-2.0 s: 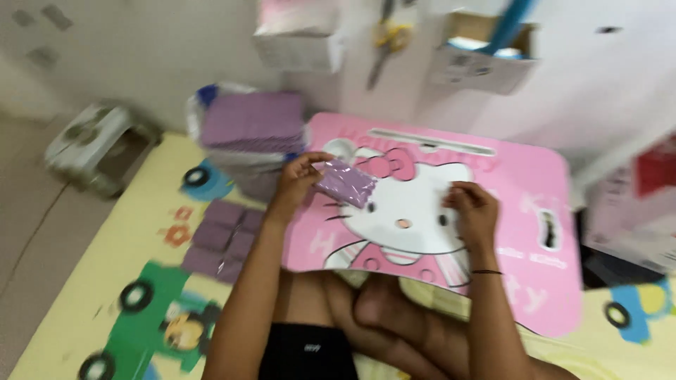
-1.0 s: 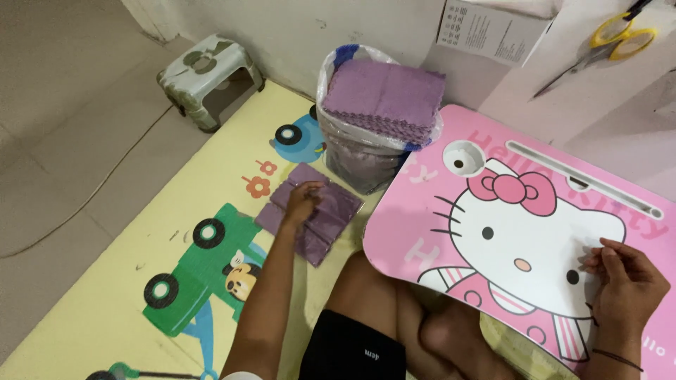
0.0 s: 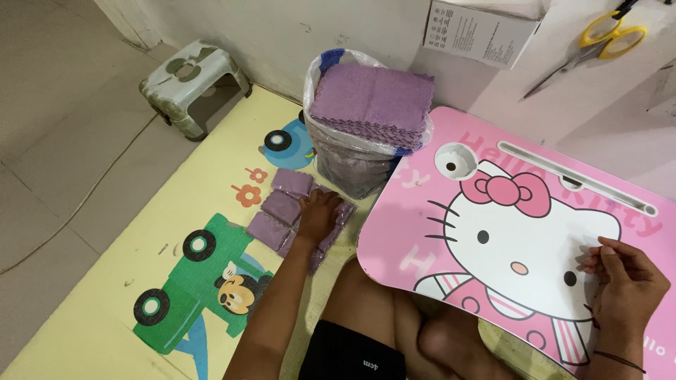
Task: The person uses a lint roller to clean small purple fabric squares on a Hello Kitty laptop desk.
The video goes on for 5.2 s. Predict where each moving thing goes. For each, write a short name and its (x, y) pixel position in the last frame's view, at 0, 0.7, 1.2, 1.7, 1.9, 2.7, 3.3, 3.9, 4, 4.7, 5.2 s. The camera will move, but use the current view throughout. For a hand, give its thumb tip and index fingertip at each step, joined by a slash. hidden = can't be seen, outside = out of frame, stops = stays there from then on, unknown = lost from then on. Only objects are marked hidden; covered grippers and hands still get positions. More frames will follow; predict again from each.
purple scalloped fabric square: hidden hidden hidden hidden hidden (377, 98) (420, 146) (536, 267) stops
left hand: (337, 212)/(341, 201) (315, 194)/(308, 178) (318, 205)/(312, 188) (319, 205)/(315, 190) (321, 198)/(315, 187) (384, 112)/(386, 106) (430, 133)/(428, 131) (542, 288)/(562, 271) (552, 293)/(570, 276) (501, 228)/(507, 212) (498, 221)/(506, 210)
right hand: (607, 248)/(604, 241) (606, 248)/(603, 239) (607, 248)/(604, 239) (609, 247)/(605, 239) (607, 248)/(604, 240) (598, 249)/(591, 239) (589, 252)/(586, 241) (650, 270)/(639, 250) (645, 269)/(630, 249) (620, 258)/(610, 247) outside

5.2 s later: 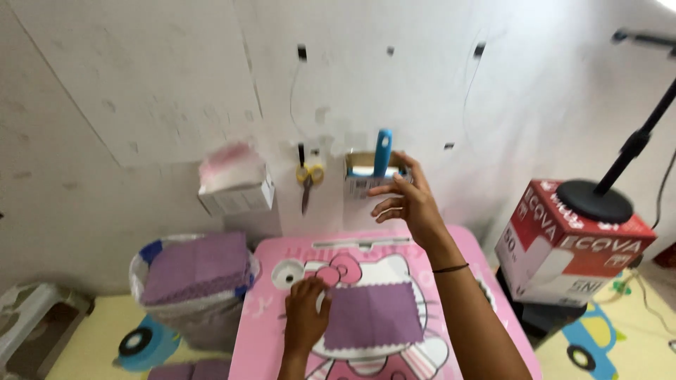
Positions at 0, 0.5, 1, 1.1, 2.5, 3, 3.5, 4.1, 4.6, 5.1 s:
blue lint roller: (380, 167) (373, 161) (383, 280) (402, 281) (333, 300) (412, 291) (379, 297) (334, 302) (419, 292) (391, 305)
left hand: (328, 299)/(328, 289) (325, 297)/(326, 289) (324, 299)/(322, 287) (322, 301)/(322, 289) (307, 294)/(313, 281) (320, 302)/(323, 291) (315, 300)/(320, 289) (305, 294)/(310, 277) (322, 301)/(322, 286) (322, 300)/(325, 292)
right hand: (398, 175)/(394, 153) (390, 159)/(368, 165) (410, 272)/(389, 263) (426, 275)/(404, 276) (367, 295)/(341, 298) (447, 285)/(421, 286) (405, 292)/(379, 292) (371, 295)/(341, 299) (450, 287)/(428, 286) (408, 301)/(407, 301)

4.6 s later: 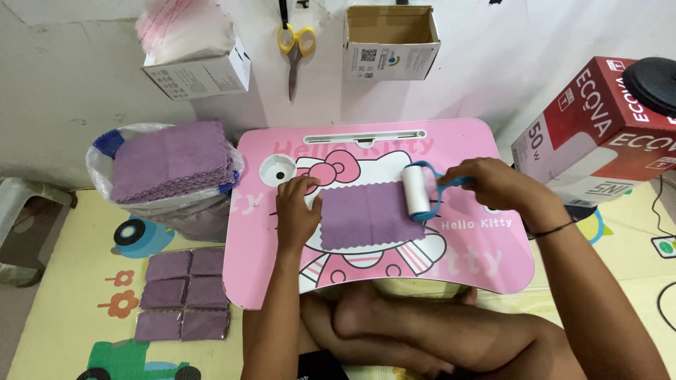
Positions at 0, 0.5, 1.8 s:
blue lint roller: (426, 189) (394, 201) (432, 206)
right hand: (467, 186)/(442, 184) (417, 199)/(415, 200) (451, 207)/(458, 201)

